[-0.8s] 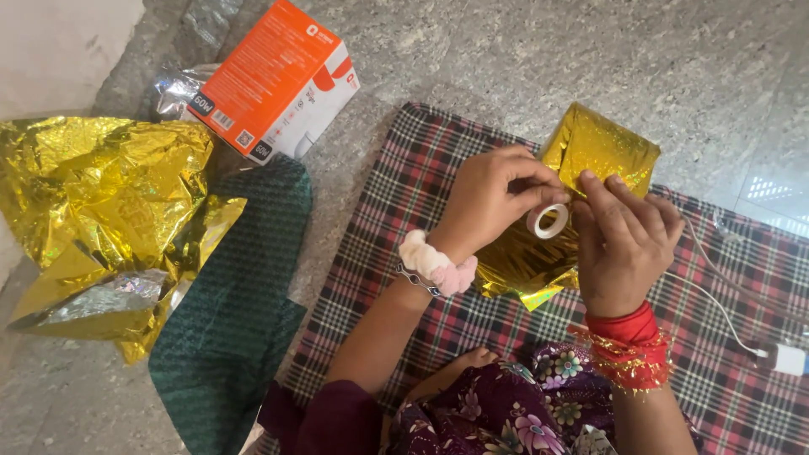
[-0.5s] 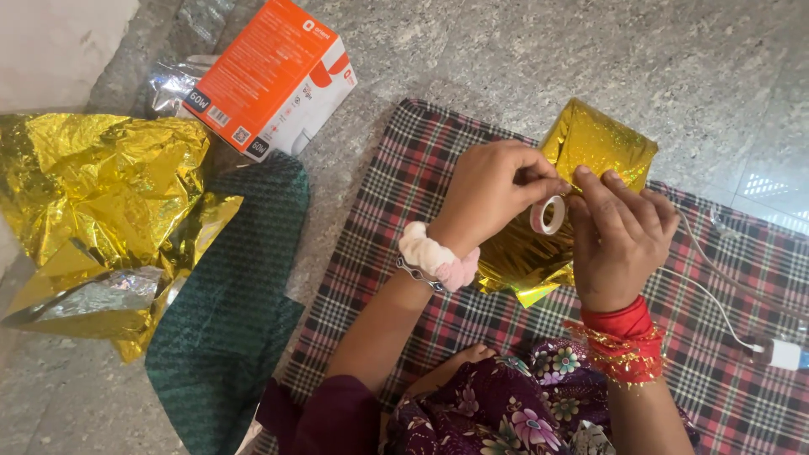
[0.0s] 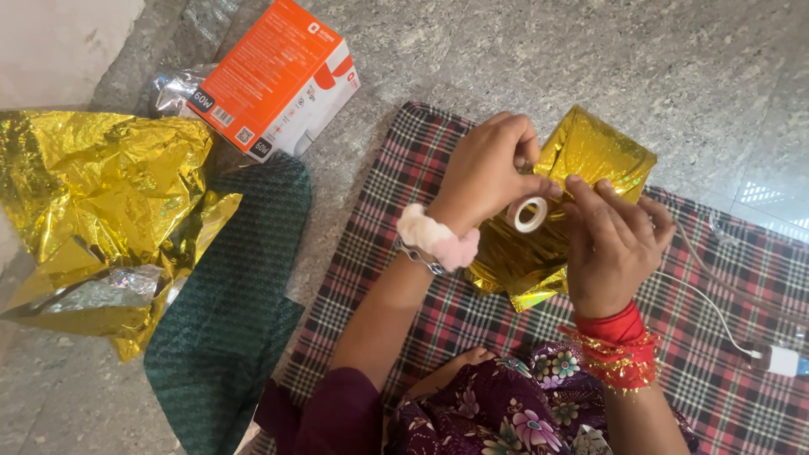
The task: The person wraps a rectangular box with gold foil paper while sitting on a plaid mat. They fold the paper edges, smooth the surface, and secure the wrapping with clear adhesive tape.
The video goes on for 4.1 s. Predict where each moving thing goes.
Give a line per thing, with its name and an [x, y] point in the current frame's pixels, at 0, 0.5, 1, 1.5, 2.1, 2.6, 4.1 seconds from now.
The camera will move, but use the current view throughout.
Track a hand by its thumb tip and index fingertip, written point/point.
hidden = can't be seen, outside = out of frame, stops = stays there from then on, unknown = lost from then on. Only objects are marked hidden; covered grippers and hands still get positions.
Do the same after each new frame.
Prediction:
box wrapped in gold foil: [565, 205] [570, 200] [564, 202] [562, 188] [567, 194] stops
roll of clear tape: [528, 214] [518, 215] [520, 217] [569, 217] [567, 210] hidden hidden
left hand: [553, 188]/[531, 155] [543, 191]/[551, 164] [519, 184]/[513, 176] [561, 209]/[558, 208] [564, 207]/[557, 208] [566, 201]/[543, 215] [558, 204]/[543, 209]
right hand: [572, 205]/[577, 185] [563, 210]/[569, 189] [562, 209]/[570, 189] [609, 204]/[615, 191] [602, 192]/[611, 184] [589, 198]/[597, 184] [591, 195]/[601, 183]

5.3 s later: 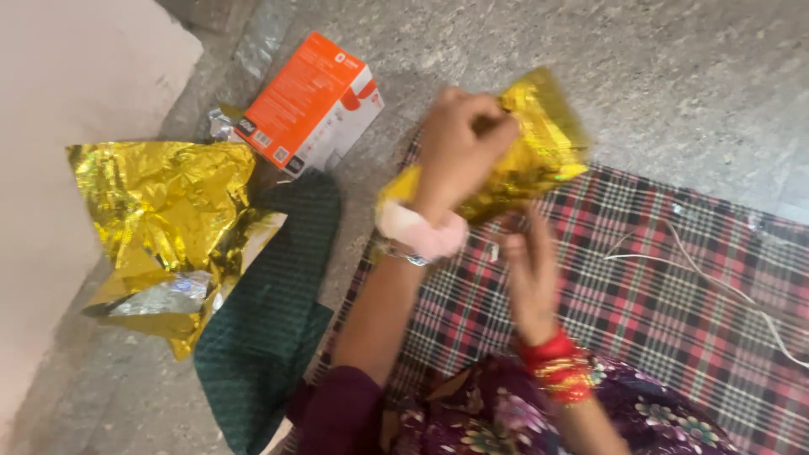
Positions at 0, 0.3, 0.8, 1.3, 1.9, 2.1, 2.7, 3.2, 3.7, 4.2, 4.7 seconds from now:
box wrapped in gold foil: [499, 162] [414, 192] [411, 198] [413, 203] [411, 204] stops
small strip of clear tape: [494, 253] [494, 253] [487, 241] [519, 239] [517, 184] [512, 182] [527, 180] [495, 178] [497, 171] hidden hidden
left hand: [515, 123]/[498, 122] [475, 148]/[459, 150] [496, 162]/[481, 165] [495, 168]/[481, 176] [494, 172]/[478, 184] stops
right hand: [512, 236]/[524, 203] [446, 255]/[455, 219] [485, 245]/[500, 237] [519, 248]/[528, 242] [524, 194]/[529, 186] [520, 192]/[510, 187] [537, 178]/[534, 175] [504, 181]/[506, 183] [501, 177]/[504, 170] stops

